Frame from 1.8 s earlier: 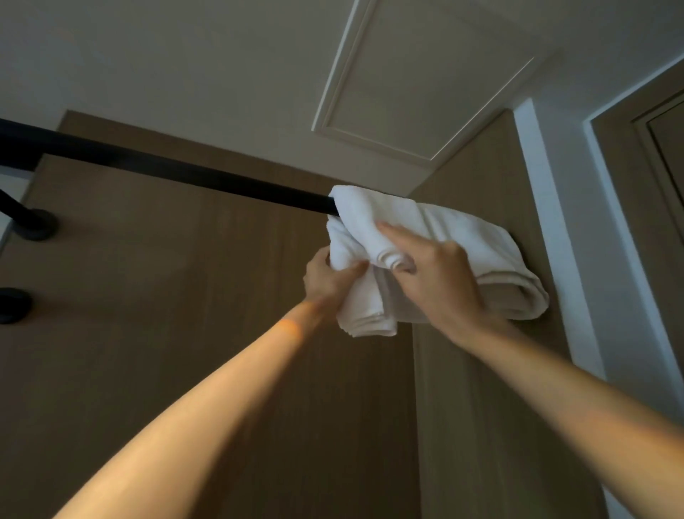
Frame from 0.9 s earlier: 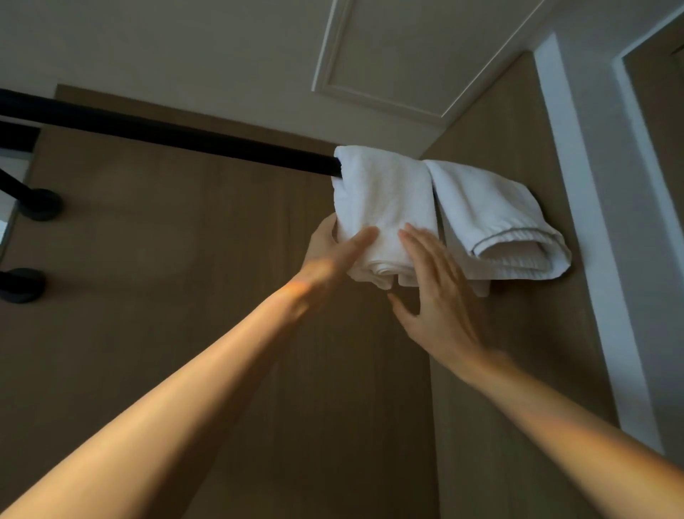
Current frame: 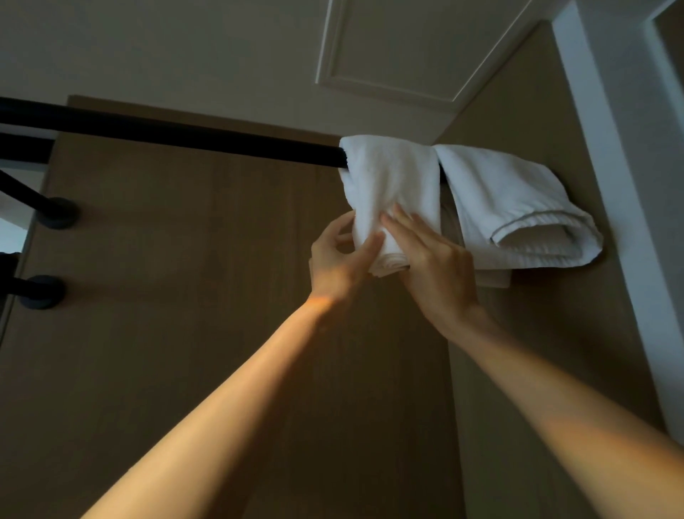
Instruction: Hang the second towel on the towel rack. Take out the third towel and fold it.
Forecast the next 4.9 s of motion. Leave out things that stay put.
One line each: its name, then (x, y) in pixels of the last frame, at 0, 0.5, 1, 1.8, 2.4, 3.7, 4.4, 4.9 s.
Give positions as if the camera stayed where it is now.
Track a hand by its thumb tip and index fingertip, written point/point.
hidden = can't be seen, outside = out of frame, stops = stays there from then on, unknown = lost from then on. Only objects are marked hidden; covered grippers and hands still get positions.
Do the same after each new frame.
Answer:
left hand: (384, 233)/(361, 214) (391, 236)/(361, 222) (362, 243)/(333, 212) (420, 517)/(379, 367) unknown
right hand: (398, 255)/(388, 215) (406, 277)/(398, 218) (418, 287)/(416, 219) outside/(499, 437) unknown

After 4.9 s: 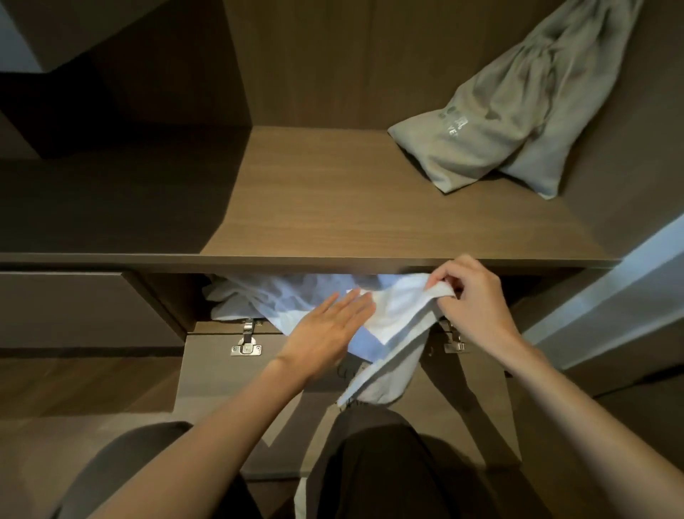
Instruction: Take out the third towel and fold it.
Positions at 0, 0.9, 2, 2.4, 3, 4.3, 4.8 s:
white hand towel: (395, 326) (379, 366) (413, 316) (417, 368) (449, 338) (394, 356) (511, 158)
left hand: (331, 344)/(368, 302) (314, 339)/(324, 300) (319, 308)/(321, 311) (325, 303)/(330, 301) (348, 324)/(359, 291) (323, 320)/(326, 317) (366, 293)/(370, 265)
right hand: (439, 290)/(427, 287) (339, 353)/(370, 306) (460, 334)/(489, 321) (371, 351)/(391, 306) (469, 318)/(484, 311) (415, 331)/(420, 321) (485, 202)/(463, 224)

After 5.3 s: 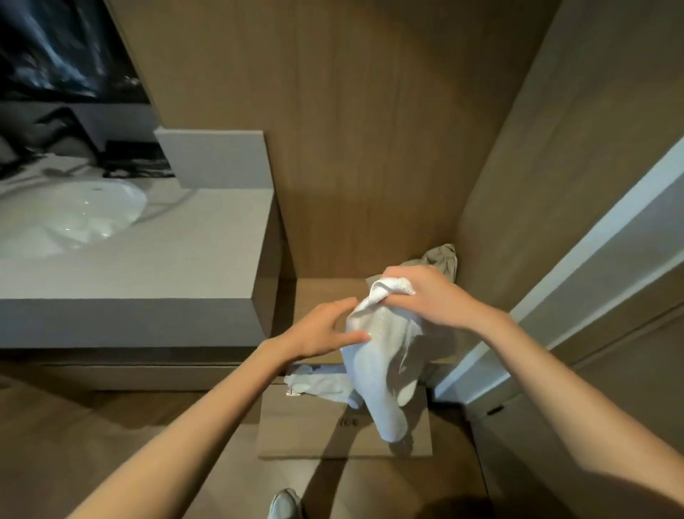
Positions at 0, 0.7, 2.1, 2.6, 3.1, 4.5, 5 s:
white hand towel: (383, 353) (243, 350) (163, 247) (174, 263) (170, 260) (95, 229) (86, 231)
left hand: (373, 334)/(360, 320) (98, 282)/(83, 313) (125, 172)/(133, 165) (133, 219)/(125, 218) (125, 205)/(125, 207) (109, 166)/(124, 150) (107, 173)/(129, 157)
right hand: (381, 299)/(380, 298) (285, 162)/(264, 163) (189, 164)/(205, 151) (202, 259)/(206, 241) (198, 245)/(208, 236) (114, 158)/(119, 145) (113, 157)/(98, 148)

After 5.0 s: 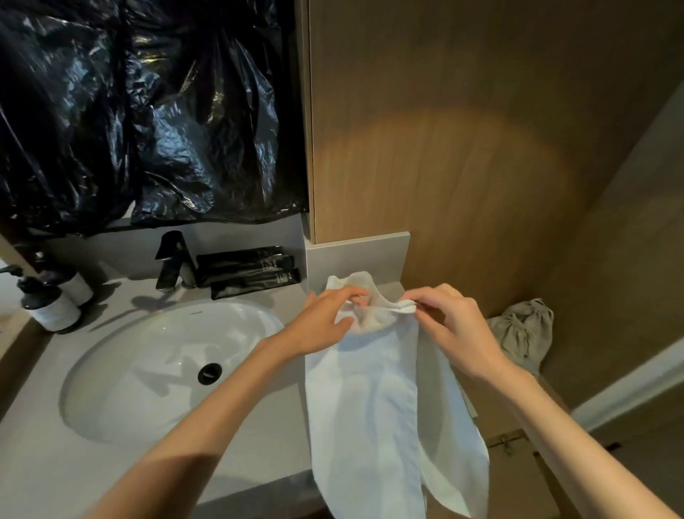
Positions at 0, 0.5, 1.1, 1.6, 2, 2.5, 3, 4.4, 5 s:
white hand towel: (383, 401) (468, 407) (488, 430) outside (371, 494) (351, 405) (357, 384) (354, 370) (349, 370)
left hand: (349, 319)/(369, 297) (352, 380)/(343, 376) (339, 377)/(331, 390) outside (236, 453)/(223, 472) (246, 314)/(238, 320) (264, 294)/(257, 298) (324, 394)/(320, 368) (337, 392)/(326, 363)
right hand: (409, 310)/(395, 304) (538, 317)/(520, 306) outside (604, 454)/(581, 439) (522, 382)/(511, 374) (454, 306)/(455, 300) (418, 278)/(416, 276) (441, 393)/(452, 387) (439, 396)/(443, 399)

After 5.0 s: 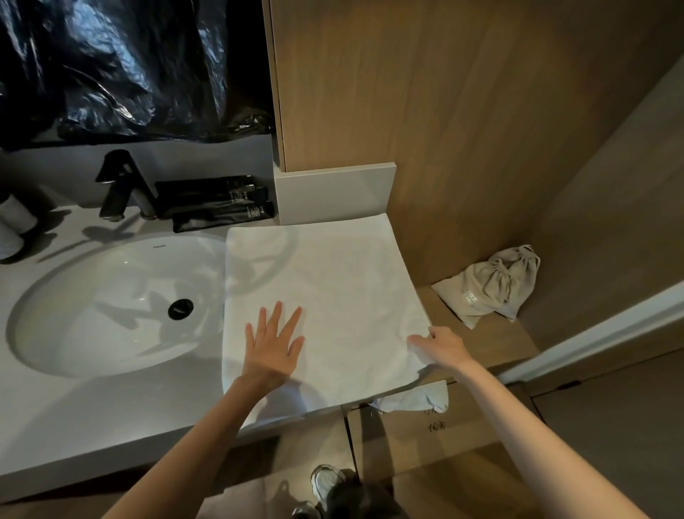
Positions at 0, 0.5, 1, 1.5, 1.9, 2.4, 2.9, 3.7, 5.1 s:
left hand: (303, 333)/(294, 303) (297, 337)/(296, 315) (299, 344)/(289, 315) (282, 366)/(273, 334) (270, 376)/(264, 343) (285, 332)/(282, 308) (301, 299)/(299, 276) (309, 254)/(302, 238) (303, 325)/(300, 299)
right hand: (409, 339)/(414, 341) (432, 349)/(444, 349) (324, 340)/(318, 315) (350, 345)/(349, 315) (387, 334)/(396, 308) (331, 317)/(330, 288) (322, 293)/(319, 271) (314, 252)/(309, 234) (336, 335)/(334, 309)

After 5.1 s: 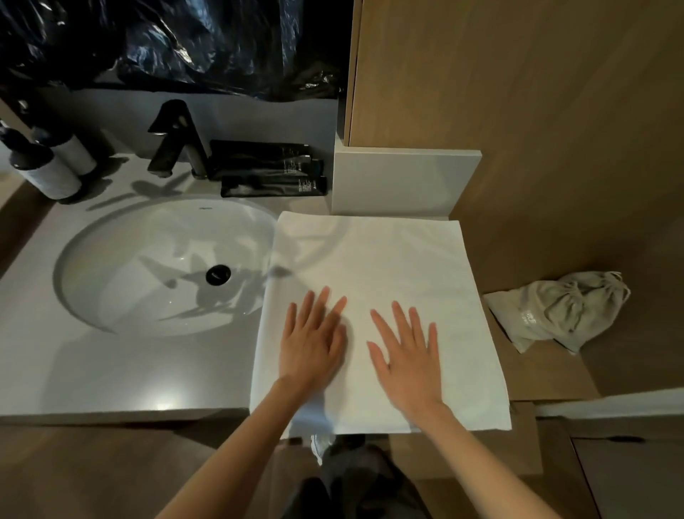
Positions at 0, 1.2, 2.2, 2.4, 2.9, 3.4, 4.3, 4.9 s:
white hand towel: (376, 319) (336, 336) (379, 324) (379, 324) (379, 324) (380, 327) (375, 373) (386, 211)
left hand: (340, 324)/(340, 294) (331, 402)/(323, 401) (361, 280)/(358, 253) (350, 271)/(344, 245) (301, 257)/(295, 235) (295, 278)/(276, 298) (263, 309)/(267, 288) (224, 190)/(214, 178)
right hand: (374, 343)/(377, 312) (387, 352)/(376, 313) (370, 279)/(369, 256) (400, 263)/(400, 242) (441, 264)/(439, 238) (464, 289)/(479, 260) (495, 320)/(492, 293) (561, 217)/(565, 206)

